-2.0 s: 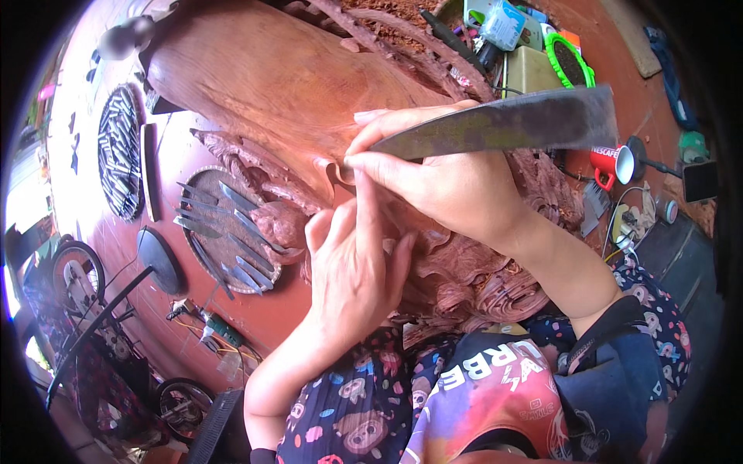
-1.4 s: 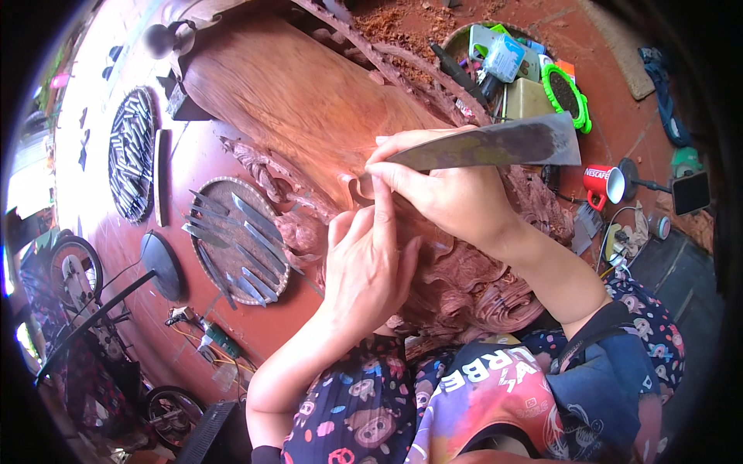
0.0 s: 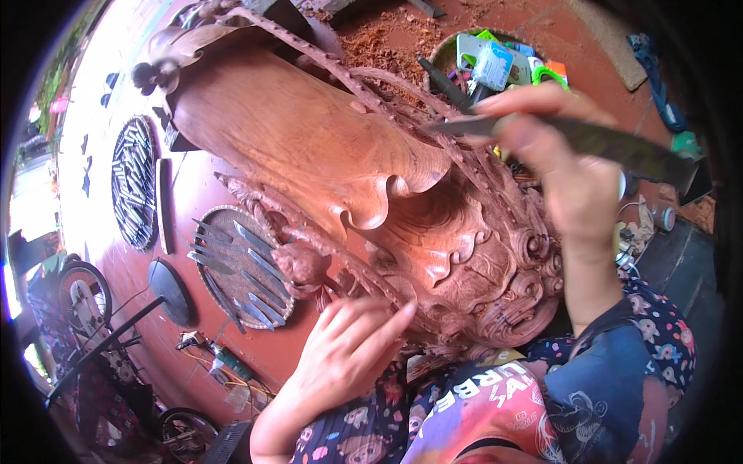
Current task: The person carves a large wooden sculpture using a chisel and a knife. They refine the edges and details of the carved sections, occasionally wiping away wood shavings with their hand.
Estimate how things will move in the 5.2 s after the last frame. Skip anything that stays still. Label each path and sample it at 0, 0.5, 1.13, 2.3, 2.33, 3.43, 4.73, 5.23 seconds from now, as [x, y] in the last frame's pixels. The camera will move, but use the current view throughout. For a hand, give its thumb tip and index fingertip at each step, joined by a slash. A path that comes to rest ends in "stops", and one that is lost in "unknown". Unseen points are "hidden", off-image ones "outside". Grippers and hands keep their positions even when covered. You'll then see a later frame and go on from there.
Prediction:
long pointed flat steel knife: [575, 139] [524, 92] [481, 112] [708, 169] [712, 183] hidden hidden [602, 129]
left hand: [396, 343]/[411, 304] [347, 336]/[315, 299] [316, 263]/[314, 233] outside unknown
right hand: [505, 118]/[482, 108] [570, 91]/[533, 77] [555, 102]/[518, 84] [692, 115]/[662, 82] [699, 131]/[670, 95] unknown

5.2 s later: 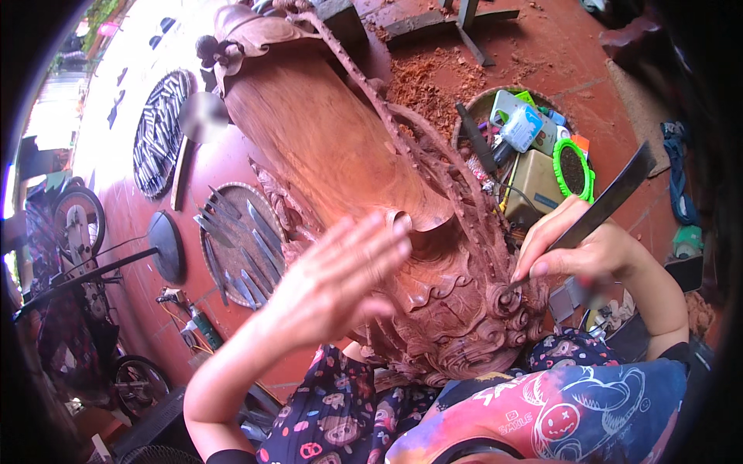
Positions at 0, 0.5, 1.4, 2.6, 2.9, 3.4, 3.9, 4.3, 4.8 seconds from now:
long pointed flat steel knife: [592, 217] [580, 184] [577, 187] [588, 170] [577, 168] [568, 154] [568, 161] [567, 175] [560, 197]
left hand: [392, 322]/[406, 246] [299, 127]/[285, 68] [340, 216]/[314, 125] [301, 288]/[295, 234] [367, 275]/[359, 195] [313, 107]/[317, 70] [394, 214]/[393, 147] [324, 200]/[297, 116] [360, 271]/[345, 176]
right hand: [531, 274]/[521, 273] [515, 236]/[506, 232] [522, 235]/[515, 231] [545, 201]/[538, 202] [529, 203]/[524, 205] [513, 197]/[506, 200] [511, 206]/[504, 212] [519, 210]/[511, 214] [517, 233]/[509, 232]

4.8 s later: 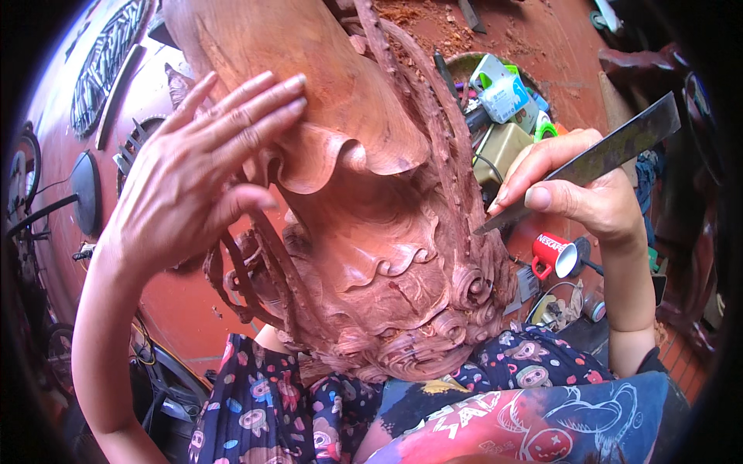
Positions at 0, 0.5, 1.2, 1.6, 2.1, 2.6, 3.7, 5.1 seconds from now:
long pointed flat steel knife: [586, 166] [581, 158] [573, 146] [583, 146] [551, 74] [456, 95] [256, 20] outside
left hand: [284, 224]/[287, 92] [184, 53]/[179, 1] [219, 25]/outside [308, 202]/[320, 72] [204, 273]/[212, 243] [298, 84]/[323, 57] outside outside
right hand: [524, 199]/[505, 198] [510, 197]/[494, 198] [495, 189]/[480, 192] [507, 182]/[492, 194] [549, 83]/[505, 111] [458, 115]/[439, 228] outside outside

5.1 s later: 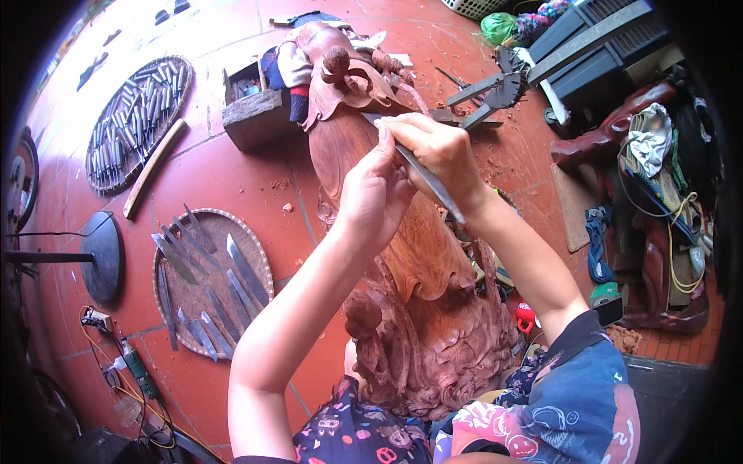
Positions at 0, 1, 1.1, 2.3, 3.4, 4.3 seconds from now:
long pointed flat steel knife: [418, 169] [570, 311] [583, 296] [578, 285] outside [245, 327]
left hand: [377, 139]/[413, 134] [428, 236]/[426, 220] [362, 258]/[363, 221] outside outside [246, 326]/[237, 333]
right hand: [396, 154]/[391, 136] [562, 335]/[567, 328] [567, 326]/[569, 319] [596, 342]/[570, 314] outside/[540, 456] [545, 369]/[535, 359]

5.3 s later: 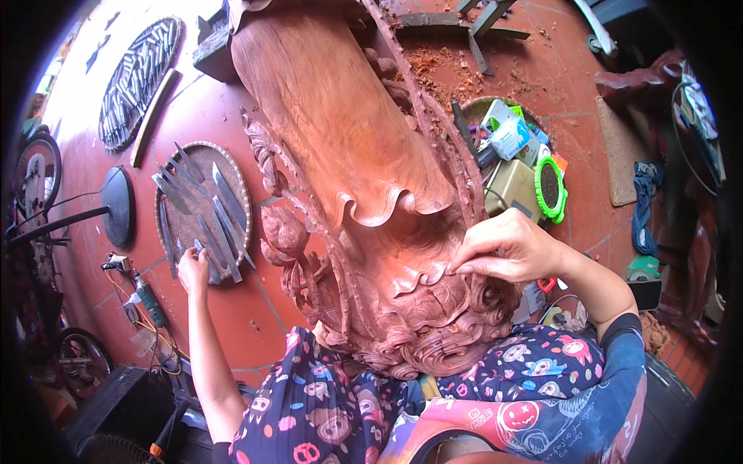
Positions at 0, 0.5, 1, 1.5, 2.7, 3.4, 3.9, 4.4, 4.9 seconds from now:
round-ended flat steel scraper: [202, 252] [202, 252] [200, 257] [362, 254] [418, 182] [384, 134] [408, 153] [403, 170] [375, 135]
left hand: [204, 250]/[195, 250] [210, 254]/[198, 254] [212, 257]/[200, 261] [323, 266]/[338, 212] [402, 263]/[352, 165] [386, 241]/[343, 147] [384, 240]/[351, 145] [351, 225]/[331, 145] [377, 217]/[332, 130]
right hand: [466, 269]/[456, 265] [461, 248]/[453, 250] [461, 243]/[455, 245] [403, 283]/[365, 215] [378, 181]/[401, 164] [355, 147]/[379, 143] [360, 145]/[392, 145] [345, 166]/[383, 149] [352, 139]/[378, 130]

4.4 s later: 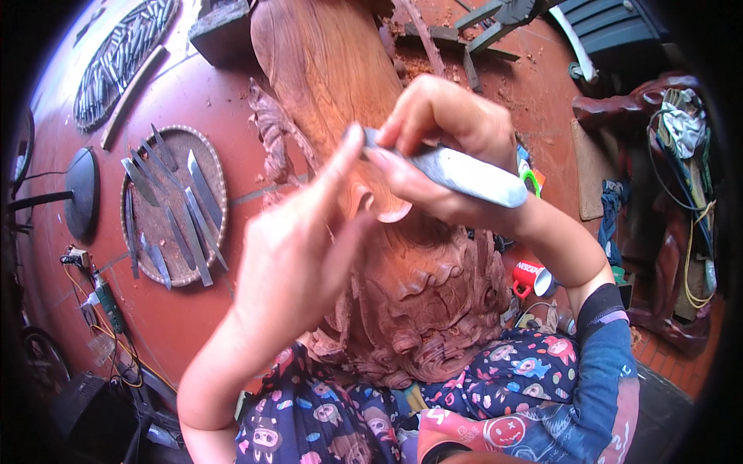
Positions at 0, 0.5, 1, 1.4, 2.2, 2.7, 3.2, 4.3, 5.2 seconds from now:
round-ended flat steel scraper: [441, 168] [406, 130] [425, 155] [431, 137] [425, 139] [447, 163] [421, 169] [432, 167] [442, 171]
left hand: [361, 223]/[352, 135] [385, 218]/[352, 121] [394, 245]/[368, 149] [397, 238]/[373, 139] [396, 243]/[368, 143] [400, 268]/[382, 168] [394, 266]/[371, 173] [406, 276]/[380, 175] [402, 279]/[381, 180]
right hand: [376, 157]/[415, 145] [373, 132]/[401, 127] [379, 150]/[415, 149] [378, 137]/[409, 136] [386, 142]/[420, 140] [399, 161]/[433, 152] [384, 177]/[411, 158] [399, 183]/[430, 156] [397, 185]/[427, 156]

